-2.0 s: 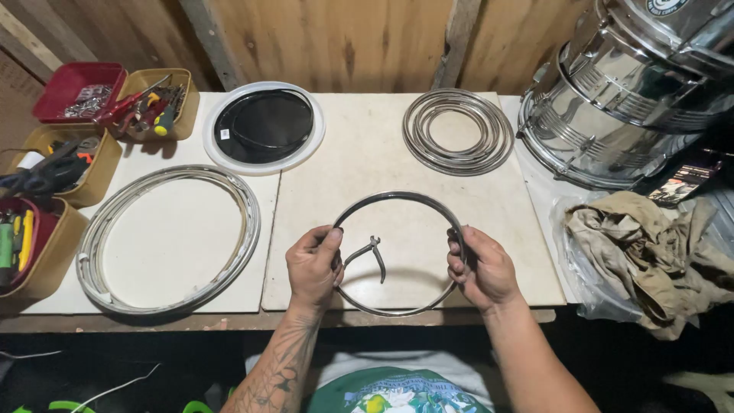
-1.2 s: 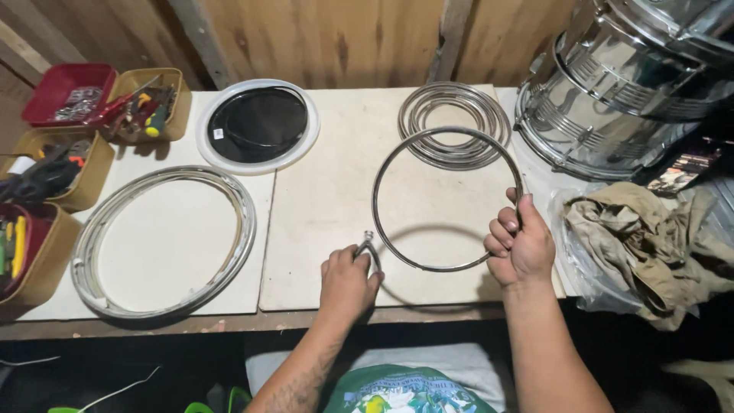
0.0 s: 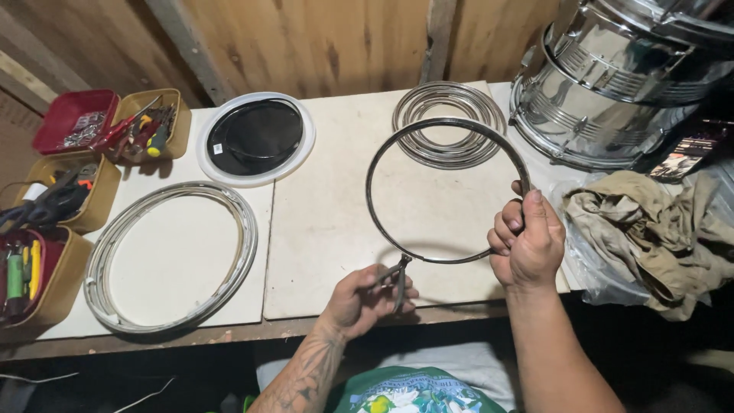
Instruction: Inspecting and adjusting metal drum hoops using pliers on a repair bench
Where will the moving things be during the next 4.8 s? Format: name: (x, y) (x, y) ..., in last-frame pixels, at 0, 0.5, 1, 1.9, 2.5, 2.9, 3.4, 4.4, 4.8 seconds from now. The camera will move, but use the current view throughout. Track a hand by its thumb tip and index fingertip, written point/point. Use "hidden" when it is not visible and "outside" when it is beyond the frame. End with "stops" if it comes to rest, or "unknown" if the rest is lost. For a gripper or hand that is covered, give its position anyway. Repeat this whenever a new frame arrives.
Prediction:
thin metal drum hoop: (447, 190) (457, 192) (455, 195) (445, 202) (444, 201) (445, 201) (440, 202) (437, 203) (442, 199)
small metal pliers: (396, 279) (397, 277) (404, 291) (379, 264) (378, 266) (385, 270) stops
left hand: (379, 277)/(392, 280) (385, 288)/(403, 281) (404, 300)/(414, 303) (376, 283)/(390, 275) (375, 286)/(387, 281) (383, 291)/(392, 273) (389, 295)/(397, 276) (387, 287)/(395, 295) (379, 288)/(380, 295)
right hand: (537, 190)/(514, 186) (545, 194)/(524, 190) (544, 194)/(520, 192) (528, 201)/(507, 195) (523, 189)/(503, 187) (523, 192)/(504, 187) (518, 198)/(500, 193) (515, 200)/(498, 199) (523, 191)/(503, 191)

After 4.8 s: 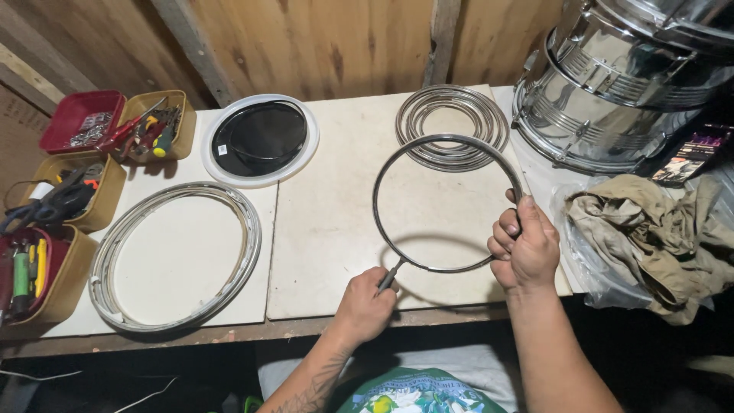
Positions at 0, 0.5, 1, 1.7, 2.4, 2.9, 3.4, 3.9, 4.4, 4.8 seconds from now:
thin metal drum hoop: (447, 203) (445, 206) (439, 208) (438, 208) (441, 194) (422, 208) (417, 203) (387, 174) (390, 171) (384, 176)
small metal pliers: (390, 276) (390, 279) (399, 279) (397, 280) (389, 275) (390, 271) (375, 270) stops
left hand: (384, 291)/(385, 298) (390, 290)/(394, 297) (399, 295)/(411, 298) (396, 294)/(404, 301) (387, 293)/(392, 293) (388, 284)/(385, 293) (351, 220)/(355, 209) (312, 174)/(320, 171) (309, 174)/(314, 171) (303, 182)/(310, 178)
right hand: (528, 196)/(508, 195) (523, 196)/(505, 197) (515, 202)/(497, 202) (514, 202)/(498, 205) (521, 186)/(503, 184) (483, 201)/(469, 209) (492, 188)/(475, 188) (443, 234)/(454, 181) (436, 244)/(464, 176) (432, 247)/(461, 175)

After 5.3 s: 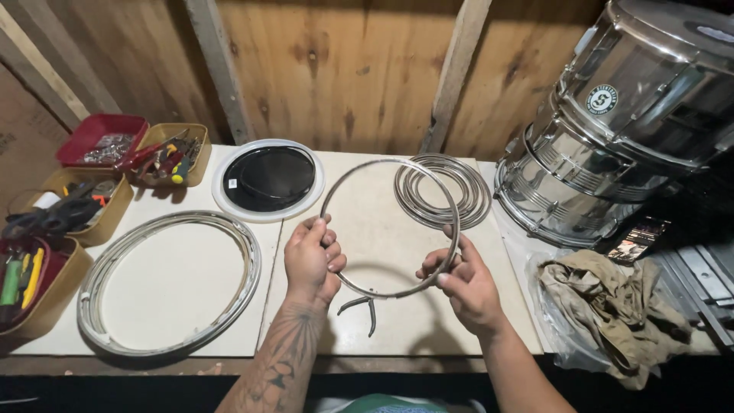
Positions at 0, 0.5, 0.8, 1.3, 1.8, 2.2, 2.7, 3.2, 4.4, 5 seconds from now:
thin metal drum hoop: (389, 228) (400, 250) (409, 251) (423, 256) (420, 255) (420, 255) (434, 251) stops
silver split ring: hidden hidden (406, 251) (401, 245) (411, 258) (412, 259) (413, 260) (415, 256) (426, 248) (428, 250)
left hand: (318, 220)/(325, 217) (337, 236)/(343, 233) (348, 253)/(351, 253) (348, 242)/(360, 247) (356, 243)/(366, 247) (360, 248)/(368, 254) (382, 270)/(381, 258) (403, 298)/(385, 261) (423, 309)/(403, 249) (421, 313)/(415, 252)
right hand: (438, 277)/(448, 227) (451, 246)/(462, 235) (468, 240)/(470, 235) (481, 237)/(485, 236) (479, 239)/(476, 237) (480, 236)/(476, 232) (489, 235)/(486, 233) (486, 245)/(482, 243) (483, 243)/(477, 238) (471, 247)/(464, 243)

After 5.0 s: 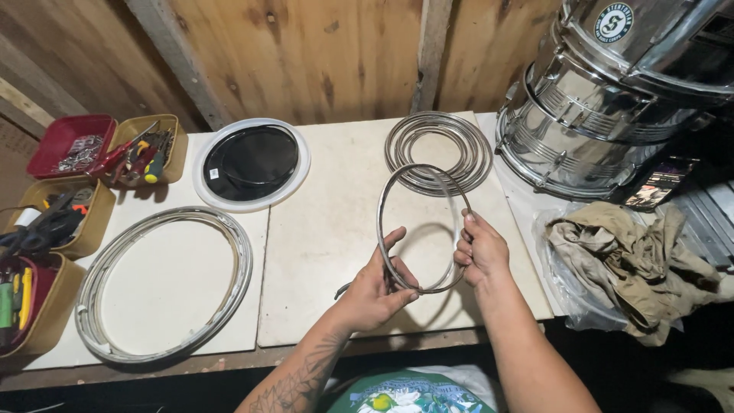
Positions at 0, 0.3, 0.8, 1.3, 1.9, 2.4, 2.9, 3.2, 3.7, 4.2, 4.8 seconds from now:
thin metal drum hoop: (425, 227) (424, 227) (424, 225) (423, 233) (434, 244) (448, 242) (427, 231) (424, 235) (426, 245) (377, 261) (365, 259)
silver split ring: (416, 228) (414, 228) (419, 225) (410, 239) (405, 254) (404, 260) stops
left hand: (414, 296)/(402, 232) (414, 297)/(406, 234) (408, 291)/(396, 237) (406, 307)/(405, 259) (396, 293)/(393, 265) (365, 272)/(345, 252) (397, 277)/(391, 278) (392, 273)/(387, 278) (406, 293)/(407, 290) (380, 260)/(382, 263) (375, 280)/(382, 279)
right hand: (467, 215)/(461, 211) (465, 214)/(459, 209) (475, 207)/(468, 202) (468, 216)/(461, 209) (477, 219)/(468, 213) (499, 214)/(488, 208) (488, 204)/(477, 195) (481, 209)/(470, 201) (471, 221)/(463, 213) (414, 277)/(403, 272) (393, 284)/(391, 279)

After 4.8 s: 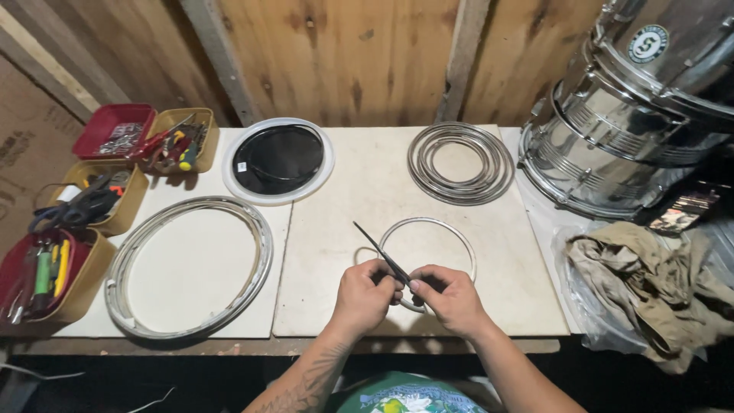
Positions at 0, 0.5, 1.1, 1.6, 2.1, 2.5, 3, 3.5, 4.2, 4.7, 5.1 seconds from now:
thin metal drum hoop: (385, 257) (381, 262) (382, 272) (390, 272) (375, 266) (405, 269) (582, 234) (584, 263) (449, 259) (432, 234) (432, 244)
black plastic rim strip: hidden hidden hidden hidden (371, 262) (382, 269) (333, 254) (282, 191) (281, 158) stops
left hand: (394, 278)/(401, 278) (381, 282)/(379, 280) (353, 295)/(360, 291) (353, 302)/(365, 292) (388, 284)/(385, 285) (397, 281)/(396, 275) (299, 291)/(300, 285) (270, 217)/(268, 216) (407, 244)/(414, 255) (382, 256)/(384, 249) (391, 267)/(391, 263)
right hand: (411, 284)/(408, 279) (391, 295)/(386, 287) (370, 309)/(364, 302) (366, 306)/(365, 312) (398, 286)/(398, 294) (437, 245)/(430, 254) (619, 209)/(630, 218) (645, 253)/(643, 251) (479, 289)/(472, 278) (443, 299)/(443, 282) (443, 305)/(448, 293)

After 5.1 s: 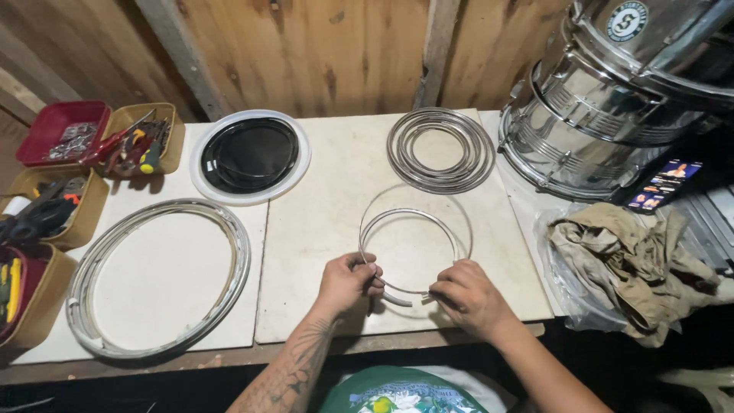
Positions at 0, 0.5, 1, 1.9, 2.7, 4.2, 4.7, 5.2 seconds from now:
thin metal drum hoop: (415, 239) (407, 251) (404, 252) (407, 248) (414, 217) (405, 254) (399, 263) (399, 276)
silver split ring: (408, 257) (408, 257) (405, 256) (408, 253) (416, 218) (407, 254) (401, 264) (401, 276)
left hand: (374, 265)/(374, 260) (378, 274)/(371, 272) (374, 275)/(357, 263) (371, 267)/(355, 247) (388, 264)/(364, 248) (356, 249)/(346, 234) (342, 246)/(341, 238) (346, 251)/(349, 248)
right hand: (429, 300)/(433, 288) (432, 292)/(433, 284) (440, 266)/(455, 256) (447, 274)/(455, 291) (430, 273)/(437, 264) (461, 282)/(461, 255) (452, 294)/(451, 271) (462, 260)/(454, 260)

